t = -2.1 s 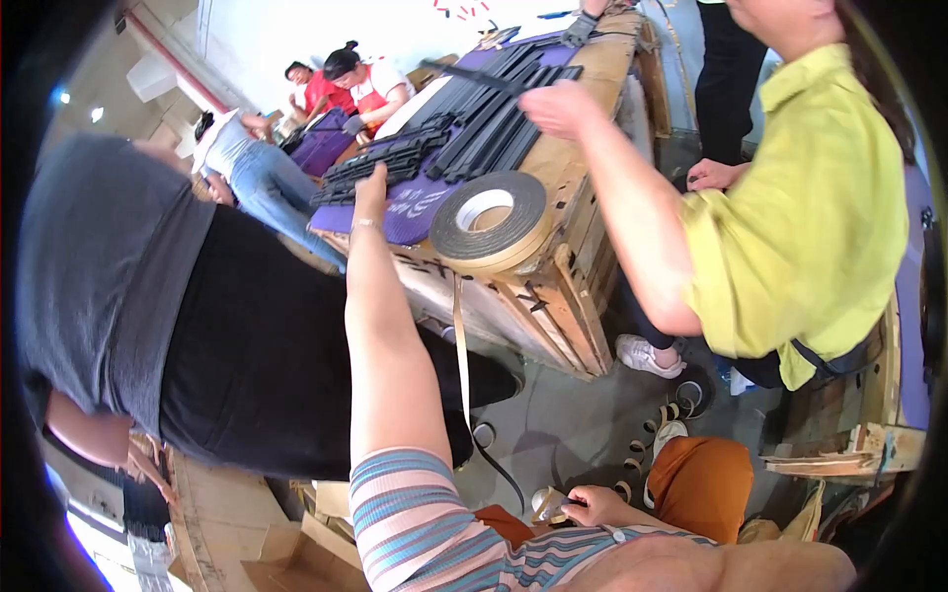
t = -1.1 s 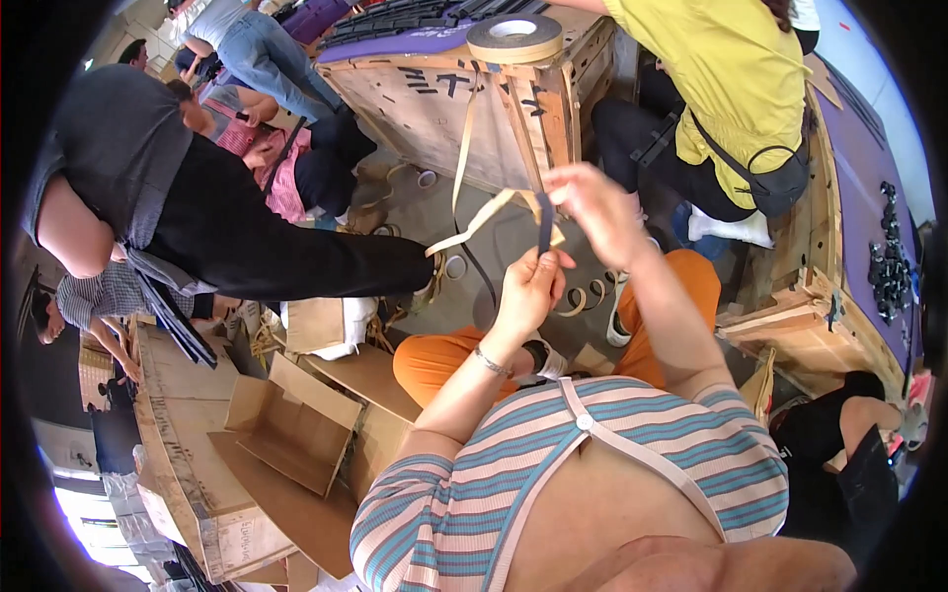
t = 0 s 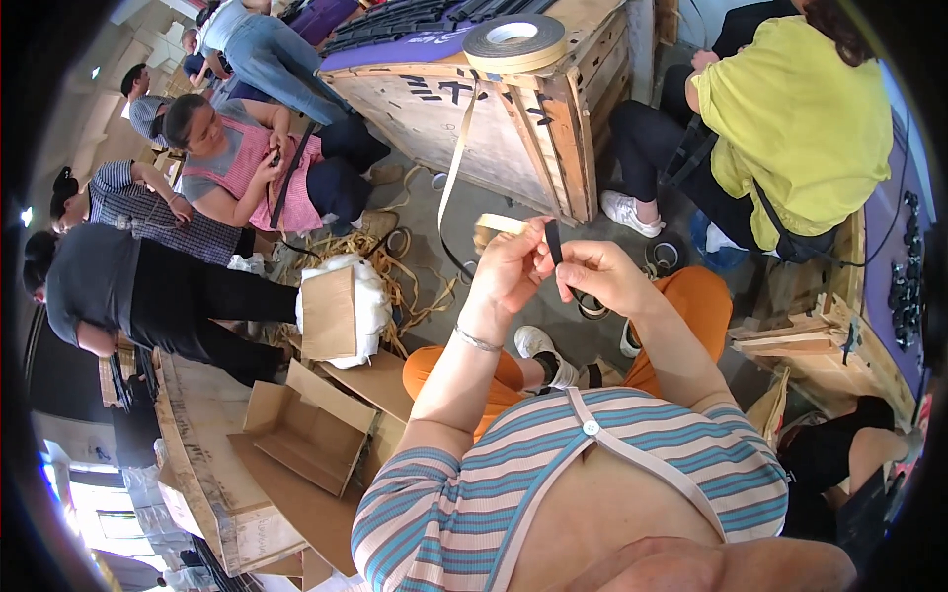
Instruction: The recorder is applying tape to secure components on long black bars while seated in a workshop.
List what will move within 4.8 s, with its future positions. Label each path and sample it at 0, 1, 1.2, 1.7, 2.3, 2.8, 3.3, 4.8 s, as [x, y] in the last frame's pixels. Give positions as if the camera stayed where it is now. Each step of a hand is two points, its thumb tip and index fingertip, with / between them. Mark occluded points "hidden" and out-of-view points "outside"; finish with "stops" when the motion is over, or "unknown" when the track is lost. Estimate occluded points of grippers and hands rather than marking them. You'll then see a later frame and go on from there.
long black bar: hidden outside [490, 4] [472, 49] [392, 159] [420, 296] [513, 344] [509, 327]
black foam tape strip with tan backing: [554, 244] [592, 234] [585, 236] [576, 239] [566, 236] [572, 285] [600, 313] [533, 314]
left hand: [535, 221]/[552, 225] [500, 8]/[498, 10] [466, 26]/[459, 25] [466, 78]/[460, 87] [389, 229]/[414, 243] [416, 365]/[456, 369] [510, 359]/[517, 367] [512, 333]/[515, 344]
right hand: [559, 271]/[546, 275] [606, 235]/[607, 243] [600, 237]/[601, 243] [587, 236]/[592, 247] [576, 239]/[572, 244] [590, 292]/[571, 279] [599, 287]/[603, 294] [519, 310]/[542, 316]

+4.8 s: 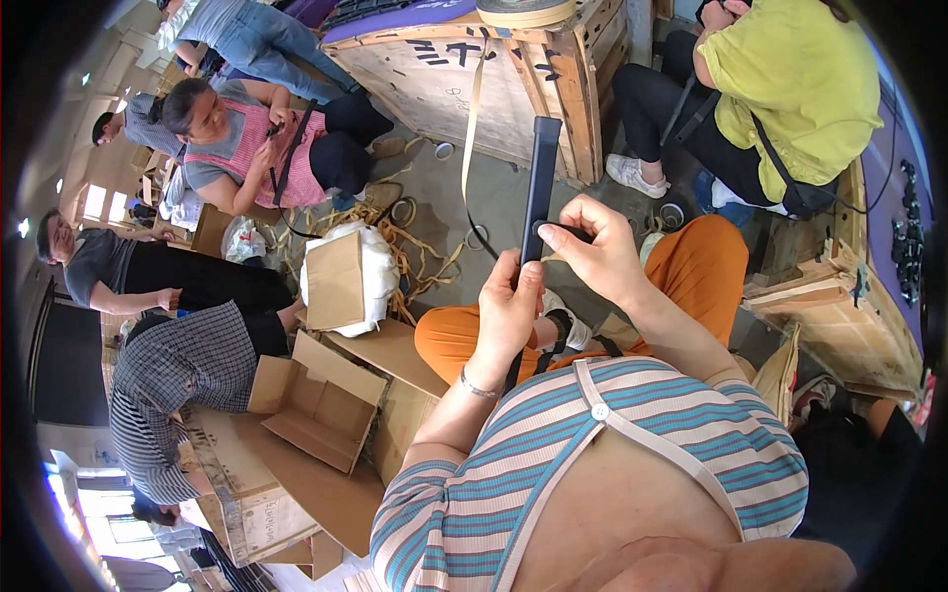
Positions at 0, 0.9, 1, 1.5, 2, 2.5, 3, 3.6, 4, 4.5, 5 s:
long black bar: [530, 255] [534, 252] [534, 251] [532, 250] [520, 263] [544, 271] [543, 263] [533, 280] [537, 267] [533, 261] [530, 260]
black foam tape strip with tan backing: [557, 234] [560, 228] [560, 227] [555, 224] [555, 227] [572, 239] [578, 239] [580, 275] [577, 257] [563, 252] [560, 250]
left hand: [535, 260]/[537, 274] [538, 259]/[539, 274] [539, 258]/[540, 273] [528, 251]/[535, 274] [537, 261]/[521, 257] [538, 271]/[552, 282] [546, 261]/[543, 254] [516, 266]/[541, 306] [521, 268]/[552, 293] [533, 254]/[551, 263] [528, 252]/[546, 265]
right hand: [543, 230]/[566, 236] [547, 226]/[570, 234] [546, 223]/[569, 232] [552, 224]/[563, 229] [565, 231]/[571, 230] [565, 247]/[577, 249] [574, 246]/[595, 250] [588, 275]/[619, 277] [577, 256]/[608, 263] [566, 257]/[573, 243] [549, 252]/[565, 245]

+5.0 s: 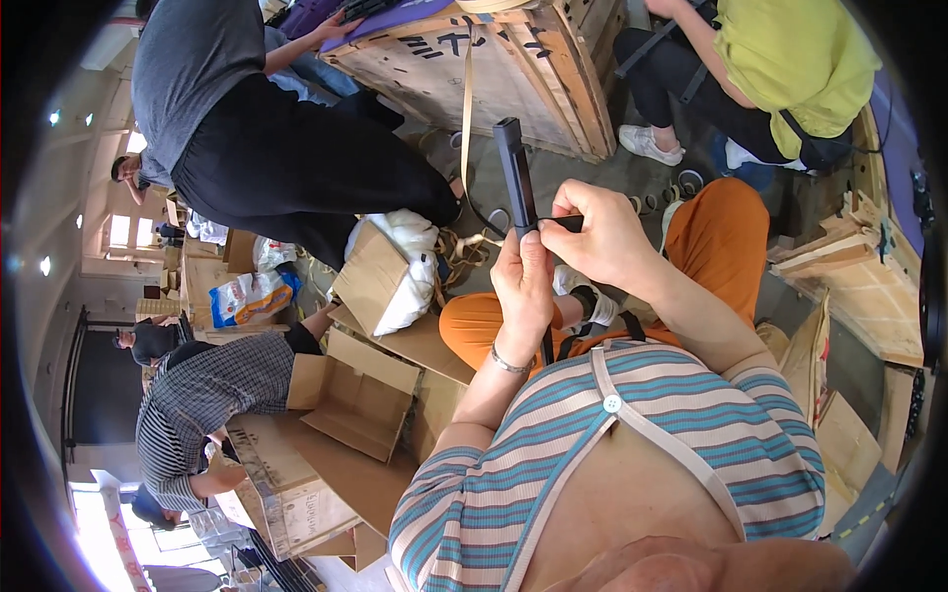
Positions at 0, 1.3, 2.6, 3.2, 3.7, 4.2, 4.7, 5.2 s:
long black bar: [529, 237] [508, 202] hidden [538, 206] [543, 202] [546, 203] [546, 202] hidden
black foam tape strip with tan backing: [557, 223] [550, 236] [548, 243] [547, 241] [552, 230] [554, 223] [556, 215] [558, 210]
left hand: [525, 229]/[547, 240] [532, 248]/[539, 249] unknown
right hand: [545, 226]/[562, 217] [559, 241]/[551, 229] [551, 239]/[559, 236] [546, 242]/[557, 237] [550, 227]/[561, 227] unknown

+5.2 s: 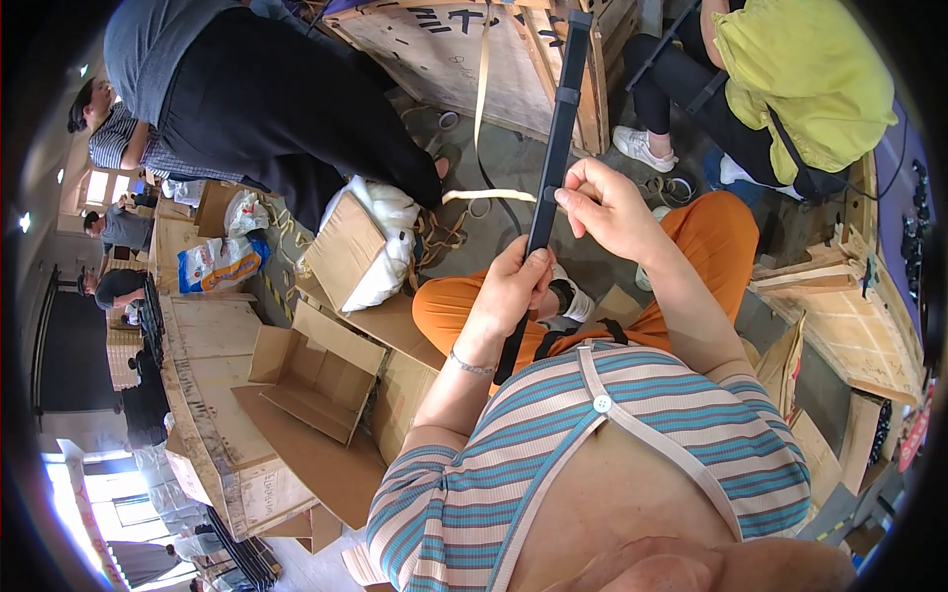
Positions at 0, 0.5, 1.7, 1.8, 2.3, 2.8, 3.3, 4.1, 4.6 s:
long black bar: hidden hidden [538, 195] [536, 193] [526, 179] [501, 178] [502, 186] [516, 174] [516, 193]
black foam tape strip with tan backing: [561, 197] hidden [556, 197] [552, 198] [550, 203] [545, 202] [547, 206] [543, 198] [538, 204]

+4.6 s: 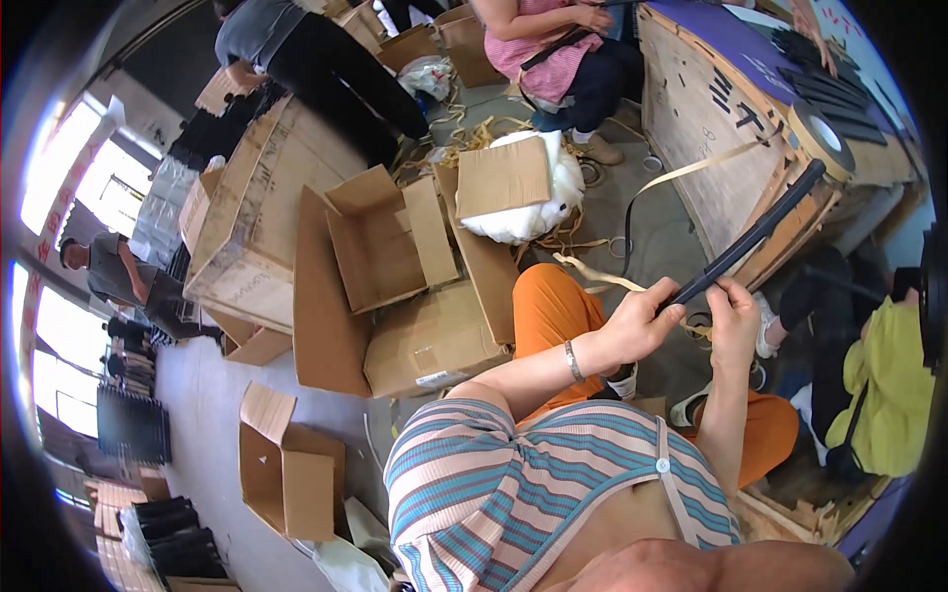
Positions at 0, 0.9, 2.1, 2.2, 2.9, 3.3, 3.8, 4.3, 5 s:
long black bar: [708, 275] [713, 266] [701, 233] [702, 226] [699, 236] [698, 249] [700, 281] [720, 273] [725, 272]
black foam tape strip with tan backing: [711, 296] [738, 264] [741, 296] [744, 295] [733, 316] [726, 336] [726, 331] [708, 320] [704, 315]
left hand: [681, 309]/[678, 305] [684, 286]/[691, 315] [710, 313]/[698, 290] [710, 309]/[698, 286] [700, 316]/[686, 302] [683, 308]/[676, 325] [658, 337]/[663, 360] [663, 308]/[675, 349] [672, 314]/[683, 340]
right hand: [709, 283]/[703, 280] [721, 268]/[738, 234] [727, 307]/[741, 272] [731, 307]/[744, 272] [732, 332]/[750, 275] [718, 341]/[717, 331] [721, 340]/[725, 353] [709, 328]/[709, 332] [706, 316]/[706, 325]

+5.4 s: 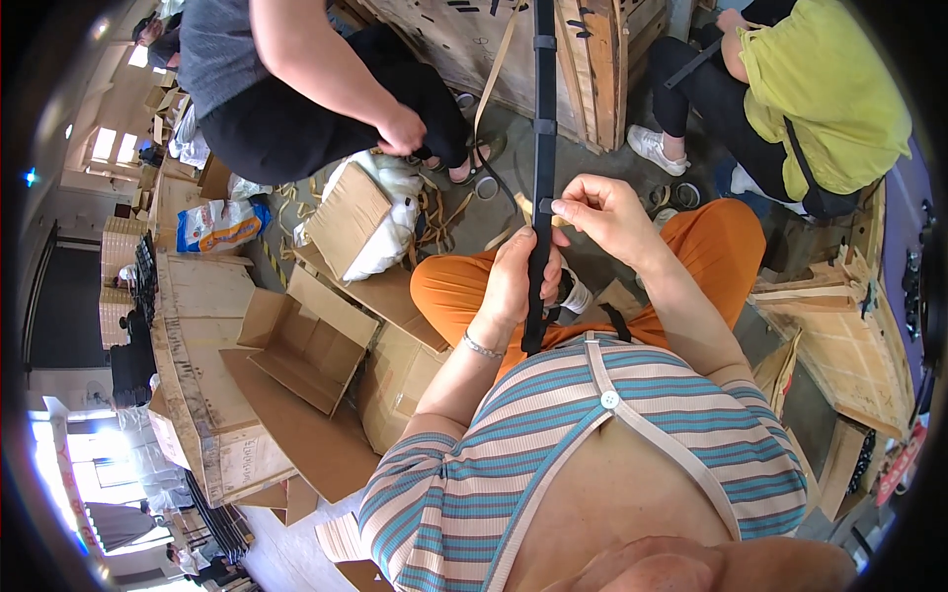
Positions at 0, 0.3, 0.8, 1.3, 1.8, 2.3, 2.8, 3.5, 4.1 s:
long black bar: [544, 152] [546, 154] [545, 153] [547, 153] [544, 154] [541, 157] [570, 131] [588, 92] [568, 106]
left hand: [528, 226]/[559, 240] [531, 227]/[560, 241] [532, 226]/[559, 241] [533, 227]/[560, 241] [531, 227]/[558, 241] [531, 229]/[557, 246] [547, 216]/[570, 230] [555, 222]/[526, 213] [538, 214]/[532, 210]
right hand: [557, 207]/[565, 215] [555, 211]/[565, 218] [554, 211]/[564, 220] [554, 212]/[565, 221] [551, 213]/[562, 221] [548, 215]/[562, 223] [566, 200]/[566, 208] [566, 198]/[579, 206] [568, 197]/[588, 206]

